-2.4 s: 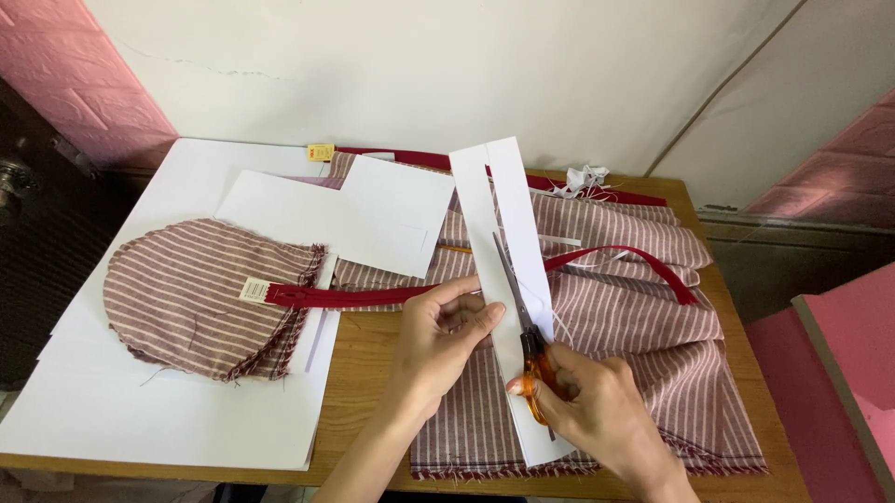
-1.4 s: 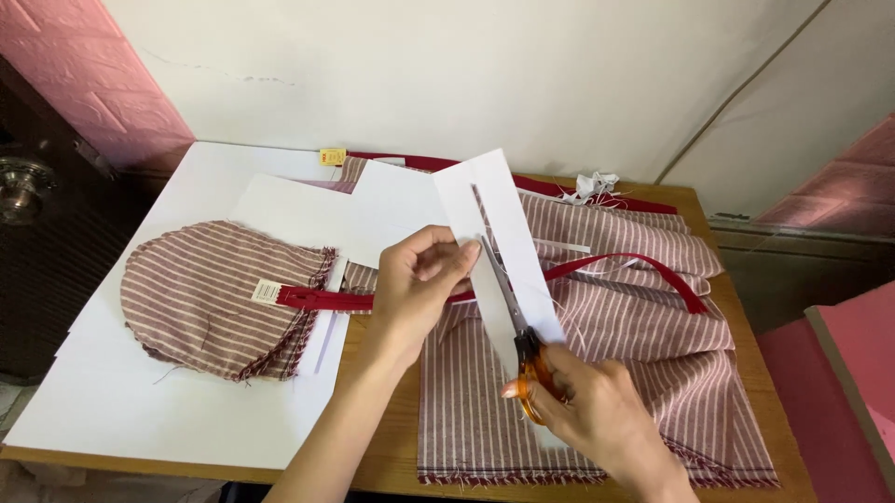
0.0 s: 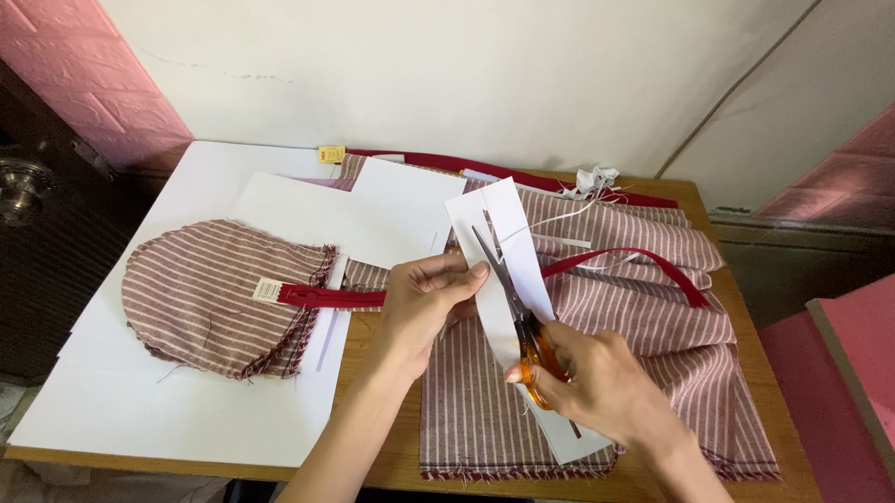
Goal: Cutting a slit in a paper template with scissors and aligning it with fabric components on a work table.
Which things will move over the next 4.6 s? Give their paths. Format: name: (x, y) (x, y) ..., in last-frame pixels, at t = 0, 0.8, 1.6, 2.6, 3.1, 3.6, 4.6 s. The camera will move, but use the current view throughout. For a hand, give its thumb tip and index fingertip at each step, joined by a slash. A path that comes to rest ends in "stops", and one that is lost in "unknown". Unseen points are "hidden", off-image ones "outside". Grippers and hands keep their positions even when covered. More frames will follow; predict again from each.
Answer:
white paper template with slit: (520, 310) (508, 314) (514, 332) (435, 326) (422, 346) (412, 357) (478, 310)
orange-handled scissors: (524, 321) (513, 320) (517, 318) (681, 365) (620, 362) (615, 358) (546, 332)
left hand: (488, 277)/(485, 262) (469, 228)/(464, 235) (491, 242)/(486, 245) (471, 200)/(475, 213) (503, 245)/(506, 255) (500, 256)/(501, 260) (491, 191)/(494, 199)
right hand: (527, 370)/(532, 355) (512, 371)/(521, 372) (499, 358)/(520, 366) (813, 404)/(685, 410) (641, 393)/(664, 438) (635, 393)/(667, 429) (571, 366)/(545, 412)

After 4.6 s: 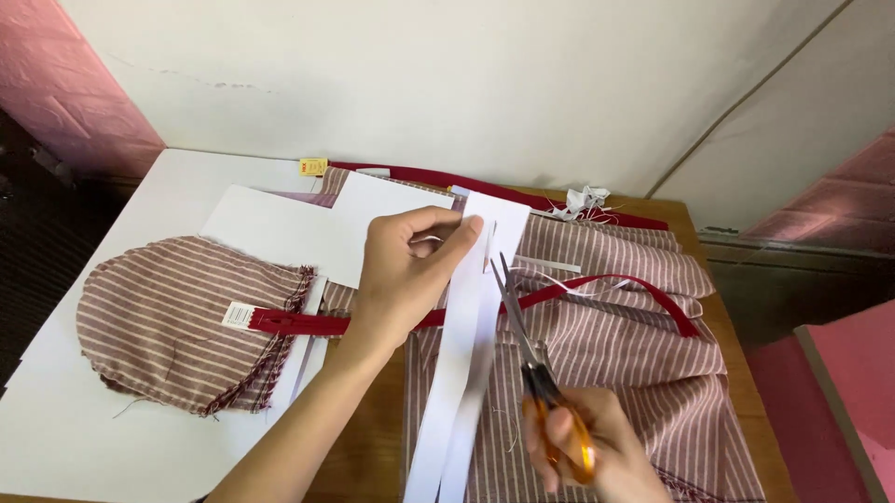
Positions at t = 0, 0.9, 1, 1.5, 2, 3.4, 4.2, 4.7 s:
white paper template with slit: (464, 349) (476, 349) (478, 351) (468, 363) (467, 331) (352, 318) (443, 309) (461, 320)
orange-handled scissors: (536, 372) (504, 344) (507, 332) (504, 309) (489, 252) (577, 263) (544, 270) (597, 155)
red zipper with white tag: (436, 317) (436, 317) (436, 317) (436, 317) (436, 317) (488, 309) (486, 326) (486, 326)
left hand: (480, 224)/(483, 229) (473, 226)/(472, 234) (476, 232)/(473, 244) (484, 243)/(480, 250) (472, 193)/(468, 210) (245, 282)/(238, 263) (344, 420)/(341, 375) (389, 467)/(396, 434)
right hand: (562, 413)/(533, 456) (519, 382)/(492, 433) (514, 373)/(493, 413) (506, 357)/(482, 376) (477, 263)/(474, 319) (595, 292)/(593, 261) (471, 275)/(493, 239) (512, 188)/(533, 177)

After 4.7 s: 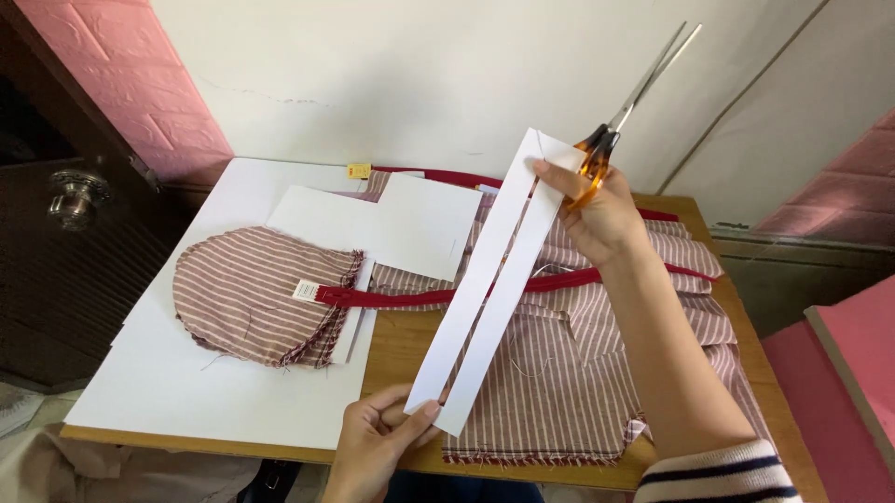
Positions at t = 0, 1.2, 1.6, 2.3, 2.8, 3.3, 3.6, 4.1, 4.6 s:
white paper template with slit: (495, 279) (478, 326) (465, 332) (456, 345) (459, 275) (467, 258) (467, 248) (478, 238) (476, 238)
orange-handled scissors: (606, 137) (488, 154) (479, 168) (538, 104) (596, 168) (517, 334) (502, 317) (496, 301) (500, 301)
left hand: (434, 408)/(438, 386) (486, 235)/(479, 223) (478, 244)/(477, 234) (480, 251)/(478, 244) (437, 195)/(439, 168) (469, 196)/(476, 171) (455, 184)/(475, 166) (462, 195)/(470, 163) (468, 183)/(487, 172)
right hand: (536, 167)/(553, 159) (473, 192)/(488, 177) (471, 209)/(484, 194) (526, 151)/(533, 139) (610, 155)/(548, 208) (562, 370)/(501, 374) (529, 351)/(489, 389) (504, 333)/(494, 387) (503, 330)/(498, 375)

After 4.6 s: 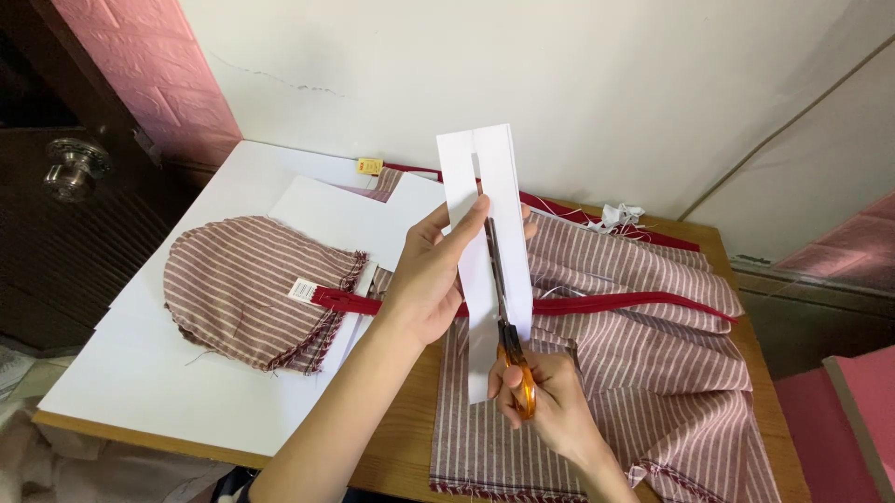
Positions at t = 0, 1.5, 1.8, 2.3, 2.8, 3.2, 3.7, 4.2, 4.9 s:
white paper template with slit: (489, 263) (507, 259) (515, 258) (526, 259) (529, 258) (530, 258) (533, 265) stops
orange-handled scissors: (508, 330) (524, 325) (528, 322) (541, 314) (546, 307) (546, 303) (546, 294) (549, 304) (561, 301)
left hand: (487, 205)/(508, 191) (499, 128)/(543, 121) (508, 135)/(554, 122) (521, 144)/(565, 128) (530, 141)/(573, 127) (529, 143)/(571, 129) (543, 151)/(582, 143) (554, 153)/(590, 143) (546, 153)/(587, 144)
right hand: (509, 365)/(498, 409) (520, 367)/(534, 410) (524, 365)/(524, 399) (540, 348)/(553, 405) (541, 342)/(555, 393) (552, 339)/(556, 392) (546, 334)/(557, 390) (559, 338)/(544, 397) (590, 327)/(574, 404)

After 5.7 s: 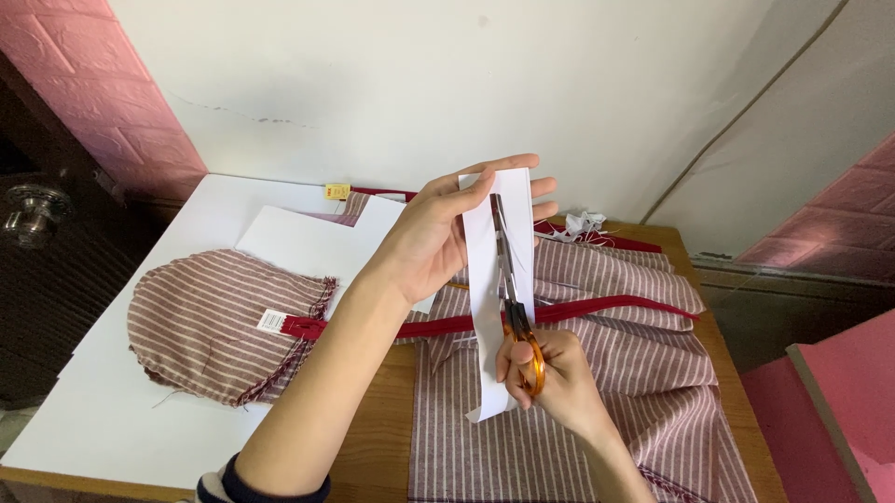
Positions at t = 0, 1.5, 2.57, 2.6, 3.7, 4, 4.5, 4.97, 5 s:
white paper template with slit: (499, 286) (498, 284) (499, 299) (498, 299) (517, 292) (512, 251) (587, 217) (549, 242) (539, 229)
orange-handled scissors: (513, 307) (568, 275) (570, 270) (560, 268) (651, 196) (603, 297) (705, 248) (704, 245) (692, 246)
thin white paper sliver: hidden hidden (443, 156) (445, 153) (472, 143) (403, 135) (444, 209) hidden hidden
left hand: (495, 174)/(535, 160) (480, 217)/(471, 173) (454, 181)/(458, 185) (457, 181)/(461, 185) (482, 174)/(483, 172) (421, 151)/(422, 151) (438, 208)/(434, 207) (484, 257)/(509, 268) (485, 256)/(497, 264)
right hand: (513, 342)/(519, 398) (531, 320)/(538, 322) (555, 307)/(578, 310) (560, 304)/(586, 305) (638, 236)/(636, 222) (563, 332)/(571, 317) (668, 268)/(676, 247) (637, 264)/(658, 264) (631, 268)/(659, 273)

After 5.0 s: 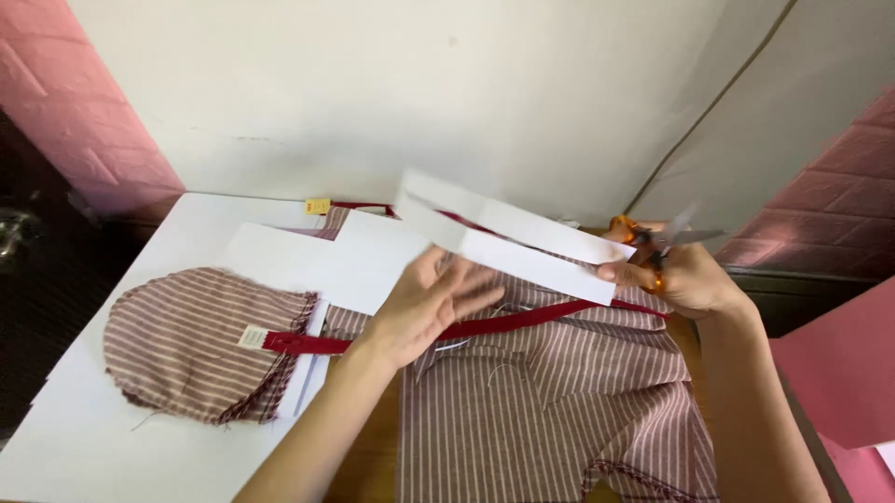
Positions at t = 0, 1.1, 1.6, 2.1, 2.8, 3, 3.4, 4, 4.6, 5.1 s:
white paper template with slit: (510, 238) (443, 216) (443, 225) (435, 226) (436, 212) (432, 207) (432, 222) (437, 225) stops
orange-handled scissors: (652, 249) (525, 355) (473, 375) (485, 375) (487, 377) (484, 379) (489, 380) (492, 381) stops
left hand: (458, 264)/(471, 272) (441, 232)/(457, 192) (431, 224)/(456, 195) (412, 213)/(436, 180) (449, 231)/(449, 195) (445, 229)/(448, 198) (443, 231)/(448, 223) (449, 235)/(456, 220) (451, 234)/(459, 221) (452, 232)/(464, 221)
right hand: (598, 271)/(624, 275) (529, 373)/(487, 394) (501, 425)/(458, 452) (508, 427)/(477, 441) (513, 433)/(472, 439) (517, 439)/(481, 449) (513, 434)/(483, 449) (516, 442)/(495, 454) (500, 424)/(512, 466) (500, 422)/(509, 458)

